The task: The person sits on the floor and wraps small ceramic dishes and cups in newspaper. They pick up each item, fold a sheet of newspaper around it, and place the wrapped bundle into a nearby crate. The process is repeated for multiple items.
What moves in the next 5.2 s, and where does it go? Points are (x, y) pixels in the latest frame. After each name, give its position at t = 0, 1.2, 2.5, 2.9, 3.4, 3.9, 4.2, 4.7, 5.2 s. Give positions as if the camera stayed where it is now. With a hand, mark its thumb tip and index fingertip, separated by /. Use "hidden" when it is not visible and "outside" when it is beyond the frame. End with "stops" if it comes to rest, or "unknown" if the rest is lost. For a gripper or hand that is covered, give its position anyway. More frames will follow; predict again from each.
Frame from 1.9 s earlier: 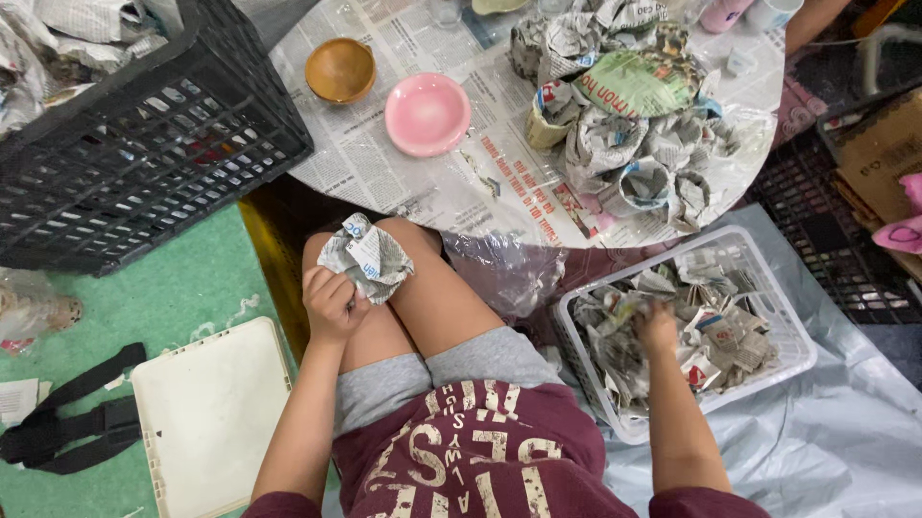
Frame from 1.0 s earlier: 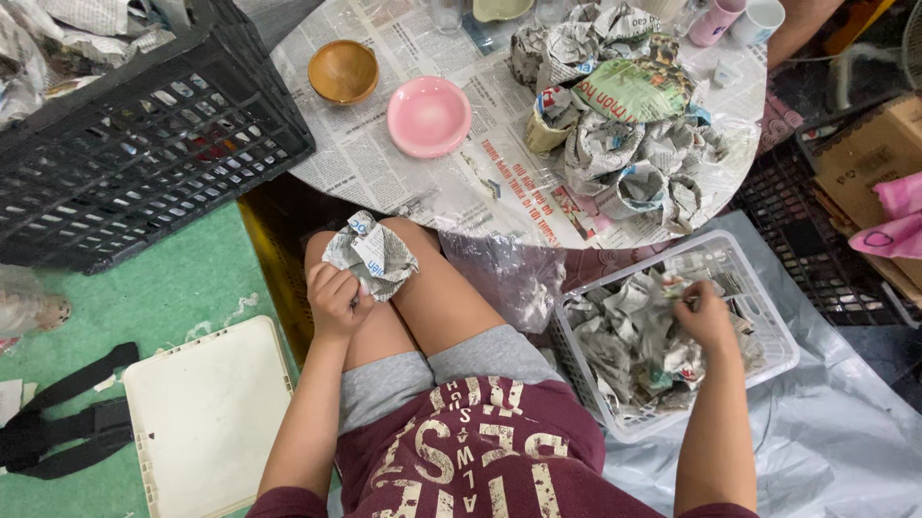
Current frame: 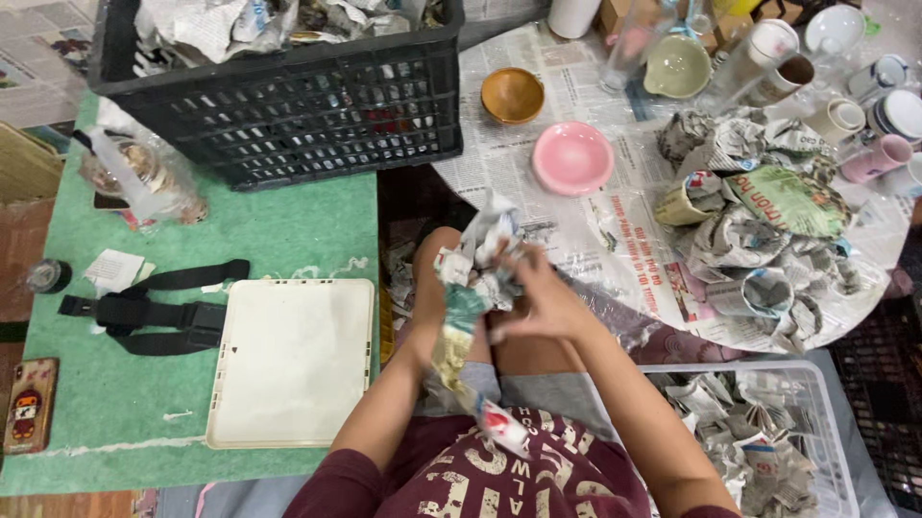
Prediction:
newspaper-wrapped bowl: (473, 270) (484, 278) (488, 268) (489, 265) stops
crumpled newspaper strip with green and yellow print: (467, 302) (482, 239) (487, 261) stops
left hand: (480, 287)/(475, 262) (499, 287)/(474, 271) (489, 283)/(480, 268) (486, 284)/(484, 265) (487, 281)/(485, 258) (489, 285)/(492, 264) (491, 287)/(494, 263) (491, 281)/(496, 260) (489, 278)/(494, 262)
right hand: (503, 327)/(504, 256) (514, 266)/(524, 233) (501, 284)/(500, 269) (494, 277)/(492, 259) (511, 306)/(504, 281) (540, 272)/(546, 263) (522, 289)/(528, 272) (526, 287)/(534, 273) (518, 283)/(523, 264)

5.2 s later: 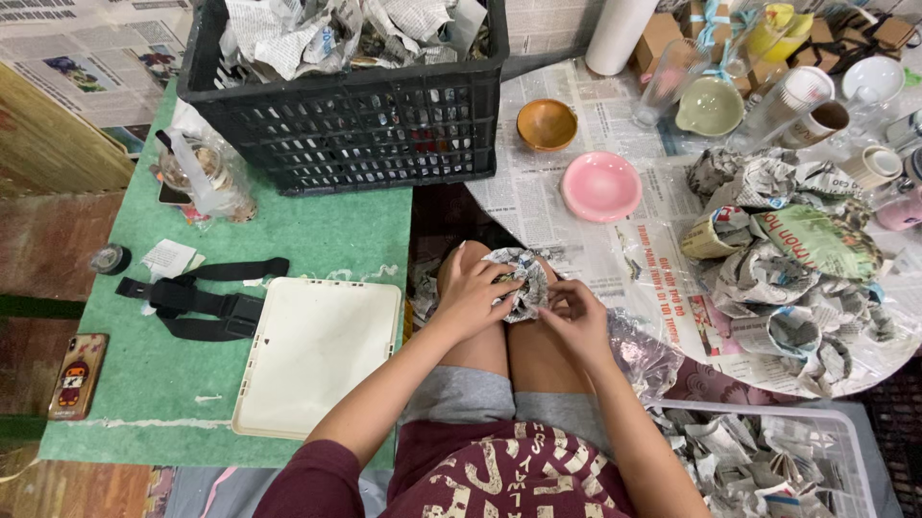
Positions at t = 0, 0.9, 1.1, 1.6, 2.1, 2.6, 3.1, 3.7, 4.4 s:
left hand: (512, 299)/(518, 285) (513, 301)/(513, 286) (509, 299)/(507, 271) (491, 275)/(501, 249) (495, 313)/(494, 277) (497, 302)/(498, 274) (499, 303)/(508, 265) (499, 305)/(509, 267) (502, 312)/(511, 276)
right hand: (541, 307)/(547, 289) (531, 336)/(528, 315) (506, 331)/(515, 300) (509, 321)/(499, 295) (506, 321)/(499, 294) (505, 321)/(502, 295) (506, 325)/(507, 299) (521, 299)/(523, 268) (525, 262)/(522, 251)

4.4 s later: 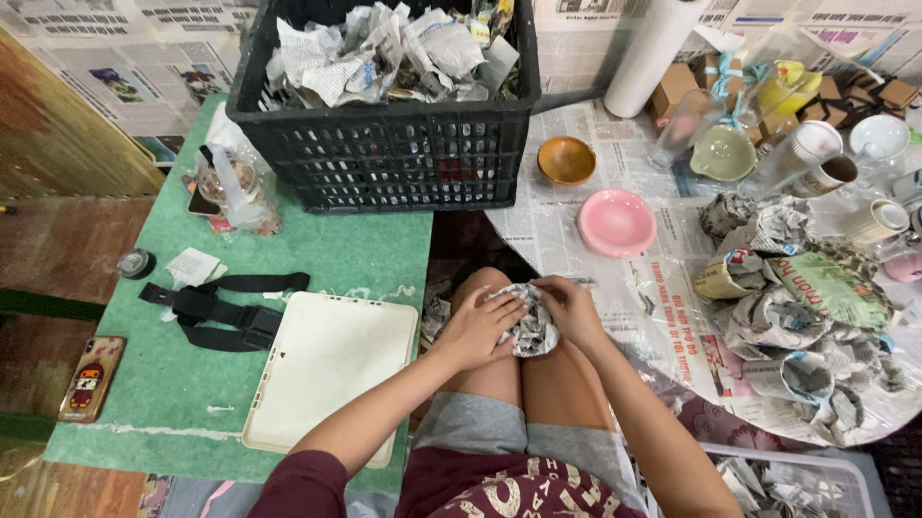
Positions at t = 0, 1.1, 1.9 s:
left hand: (514, 341)/(525, 306) (503, 319)/(497, 288) (541, 333)/(517, 288)
right hand: (539, 293)/(536, 283) (544, 301)/(535, 293) (559, 287)/(532, 284)

